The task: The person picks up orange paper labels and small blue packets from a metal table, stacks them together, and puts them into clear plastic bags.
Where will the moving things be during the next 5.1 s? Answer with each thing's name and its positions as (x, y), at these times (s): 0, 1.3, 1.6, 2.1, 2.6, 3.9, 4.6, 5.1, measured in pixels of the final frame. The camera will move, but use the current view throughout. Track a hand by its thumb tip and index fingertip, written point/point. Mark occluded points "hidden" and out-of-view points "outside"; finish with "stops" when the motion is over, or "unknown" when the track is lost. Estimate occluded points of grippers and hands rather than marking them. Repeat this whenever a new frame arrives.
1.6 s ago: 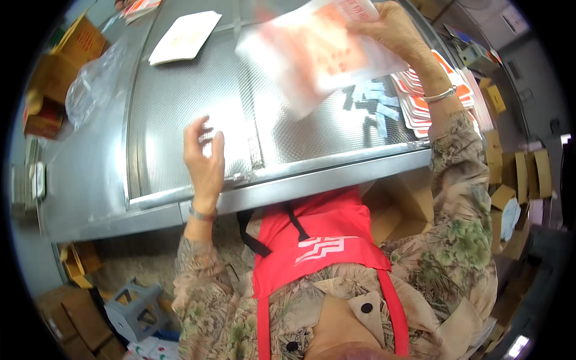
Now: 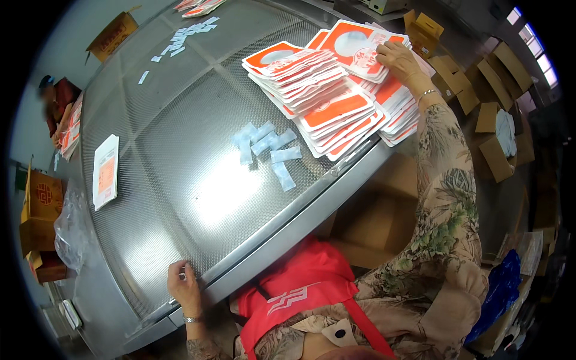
bunch of small blue packets: (184, 36) (184, 36) (184, 36) (184, 36) (184, 36) (184, 36) (192, 41) (174, 43)
left hand: (186, 265)/(185, 263) (194, 263)/(192, 262) (195, 262)/(194, 259) (197, 262)/(195, 260) (191, 260)/(178, 252) (220, 284)/(203, 266) (161, 133)/(144, 126) (160, 132)/(143, 124)
right hand: (385, 59)/(382, 58) outside outside outside (271, 220)/(266, 202) (203, 89)/(208, 76) (193, 32)/(207, 19) (177, 37)/(186, 28)

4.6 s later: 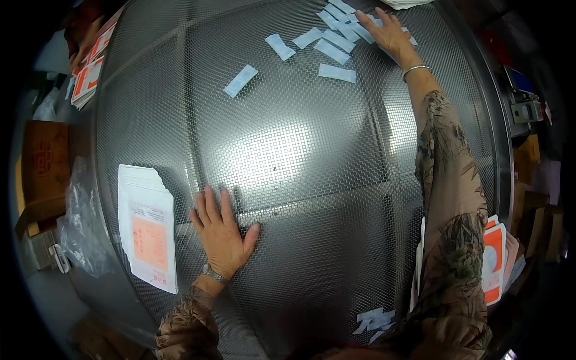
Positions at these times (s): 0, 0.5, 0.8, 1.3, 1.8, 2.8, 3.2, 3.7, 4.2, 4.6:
bunch of small blue packets: (340, 34) (326, 39) (314, 48) (360, 266) (345, 317) (337, 324) (338, 344) (351, 325) (359, 336) (359, 336)
left hand: (254, 224)/(219, 193) (252, 224)/(219, 192) (252, 227)/(219, 196) (252, 221)/(222, 191) (253, 212)/(223, 184) (326, 333)/(311, 303) (299, 343)/(278, 330) (344, 337)/(323, 325) (305, 357)/(293, 345) outside/(297, 352)
right hand: (353, 24)/(376, 11) (342, 37)/(356, 18) (288, 20)/(317, 6) (242, 131)/(242, 82) (299, 221)/(302, 166) (331, 291)/(342, 264) (370, 335)/(378, 324) (361, 311)/(360, 294) (344, 350)/(345, 340) outside/(321, 351)

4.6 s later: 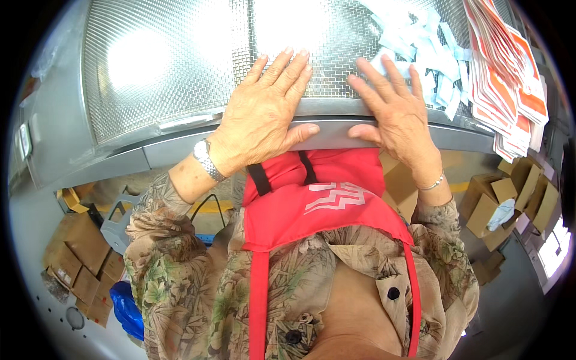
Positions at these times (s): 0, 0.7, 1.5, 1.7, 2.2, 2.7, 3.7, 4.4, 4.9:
stack of orange and white pouches: hidden hidden hidden hidden hidden hidden (201, 38) (210, 29) (233, 29)
right hand: (350, 134)/(351, 81) (370, 111)/(382, 76) (374, 118)/(385, 88) (374, 121)/(385, 93) (375, 121)/(386, 94) (370, 107)/(379, 79) outside (278, 83)/(263, 49) (334, 72)/(308, 58)

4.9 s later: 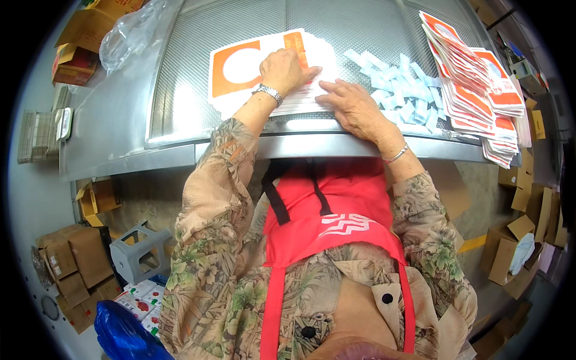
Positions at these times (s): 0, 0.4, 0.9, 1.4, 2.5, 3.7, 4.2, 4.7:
orange and white pouch: (258, 63) (268, 65) (267, 65) (256, 70) (264, 71) (256, 74) (264, 77) (260, 80)
left hand: (318, 74)/(292, 67) (324, 73)/(298, 68) (327, 68)/(300, 73) (290, 62)/(293, 66) (309, 83)/(300, 84) (294, 88)/(286, 90) (303, 91)/(291, 95) (306, 91)/(290, 96)
right hand: (340, 110)/(322, 100) (347, 116)/(336, 111) (340, 116)/(342, 111) (333, 77)/(333, 79) (306, 67)/(303, 82) (299, 74)/(307, 86) (328, 100)/(323, 119) (335, 113)/(329, 131)

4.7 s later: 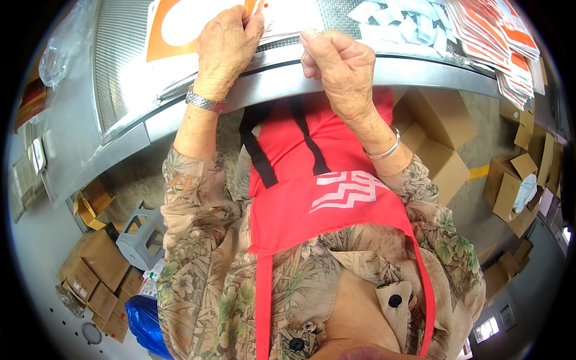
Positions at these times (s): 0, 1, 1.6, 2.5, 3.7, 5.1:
orange and white pouch: (200, 20) (188, 16) (199, 8) outside (103, 82) (103, 82)
orange and white pouch: hidden hidden hidden hidden outside (240, 2)
left hand: (262, 16)/(244, 27) (251, 15)/(244, 25) (201, 24)/(200, 39) outside/(238, 8) outside/(231, 4) (284, 13)/(261, 18)
right hand: (305, 33)/(301, 59) (243, 17)/(276, 10) (244, 8)/(261, 18) outside outside outside

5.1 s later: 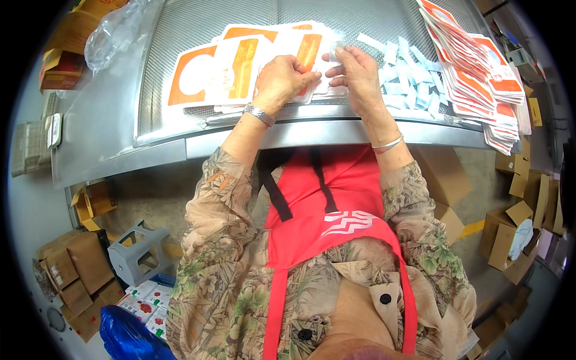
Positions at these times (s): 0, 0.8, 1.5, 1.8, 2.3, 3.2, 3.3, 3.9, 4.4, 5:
orange and white pouch: (284, 59) (280, 59) (265, 46) (260, 59) (236, 56) (224, 66) stops
orange and white pouch: hidden hidden hidden hidden hidden (277, 57) (277, 56) (270, 47) (265, 46) (275, 47)
small blue packet: (336, 47) (343, 61) (295, 49) hidden hidden hidden hidden hidden hidden hidden
small blue packet: (371, 41) (371, 41) (371, 41) (371, 41) (371, 41) (362, 38) (350, 44) (318, 59) (291, 54) hidden
left hand: (317, 77)/(298, 77) (304, 71)/(294, 76) (288, 62)/(291, 68) (286, 65)/(285, 69) (255, 68)/(255, 65) (313, 71)/(290, 67) (310, 68)/(292, 67) (279, 60)/(279, 68) (288, 67)/(283, 74) (294, 71)/(289, 76)
right hand: (338, 50)/(330, 51) (345, 65)/(337, 64) (291, 60)/(297, 56) (296, 68)/(299, 61) (288, 74)/(283, 72) (359, 42)/(361, 40) (349, 47)/(348, 44) (309, 61)/(312, 70) (291, 56)/(297, 54) (309, 85)/(302, 76)

